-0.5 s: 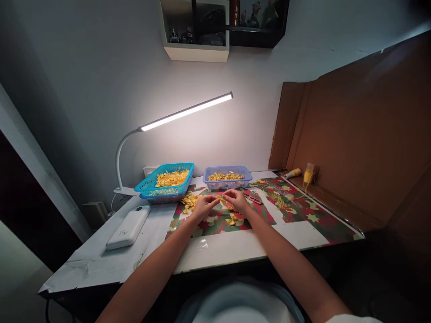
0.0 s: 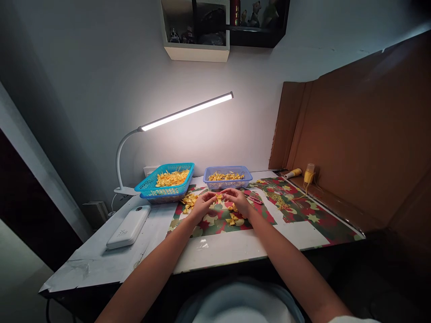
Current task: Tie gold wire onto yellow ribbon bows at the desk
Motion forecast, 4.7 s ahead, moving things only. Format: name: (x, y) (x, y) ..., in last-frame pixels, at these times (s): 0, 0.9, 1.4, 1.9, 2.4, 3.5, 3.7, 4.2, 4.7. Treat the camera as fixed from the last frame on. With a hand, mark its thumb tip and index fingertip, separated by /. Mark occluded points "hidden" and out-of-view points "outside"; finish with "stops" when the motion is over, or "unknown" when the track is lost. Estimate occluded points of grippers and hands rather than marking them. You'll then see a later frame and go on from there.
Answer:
yellow ribbon bow with gold wire: (219, 196) (220, 200) (221, 200) (221, 204) (222, 208) (229, 208) (224, 205) (223, 198) (222, 198)
left hand: (219, 197)/(218, 197) (221, 203)/(219, 200) (220, 200)/(218, 198) (220, 205)/(218, 206) (220, 206)/(218, 208) (219, 208)/(219, 205) (224, 208)/(223, 206) (222, 199)/(220, 198) (221, 200)/(221, 198)
right hand: (223, 197)/(221, 194) (220, 201)/(222, 202) (222, 200)/(223, 198) (223, 204)/(222, 203) (224, 208)/(223, 208) (232, 208)/(232, 209) (226, 207)/(226, 207) (225, 200)/(226, 197) (219, 204)/(220, 199)

